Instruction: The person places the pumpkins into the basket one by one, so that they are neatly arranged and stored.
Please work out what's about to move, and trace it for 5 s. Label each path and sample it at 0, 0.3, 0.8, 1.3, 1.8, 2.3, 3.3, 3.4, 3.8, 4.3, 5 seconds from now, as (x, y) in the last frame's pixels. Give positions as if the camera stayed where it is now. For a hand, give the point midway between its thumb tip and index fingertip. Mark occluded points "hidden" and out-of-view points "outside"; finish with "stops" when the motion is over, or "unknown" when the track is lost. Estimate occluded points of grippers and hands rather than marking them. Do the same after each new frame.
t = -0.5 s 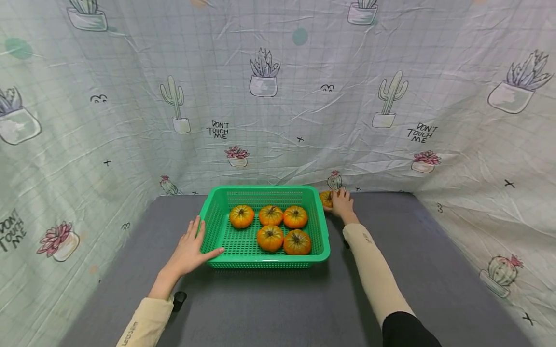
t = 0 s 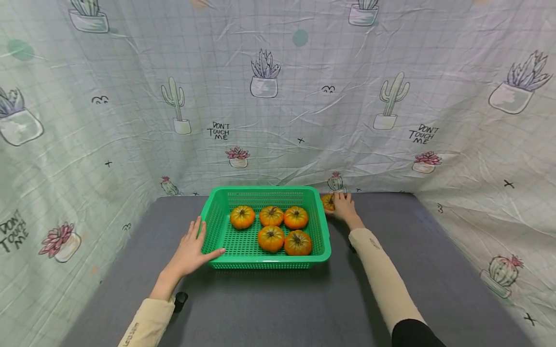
small orange pumpkin: (328, 202) (331, 204) (336, 208) (339, 211) (342, 211) (334, 209) (290, 213) (285, 212) (268, 213) (250, 221) (239, 227)
right hand: (327, 201) (328, 202) (333, 206) (333, 211) (334, 211) (325, 208) (280, 213) (276, 213) (259, 214) (239, 219) (230, 228)

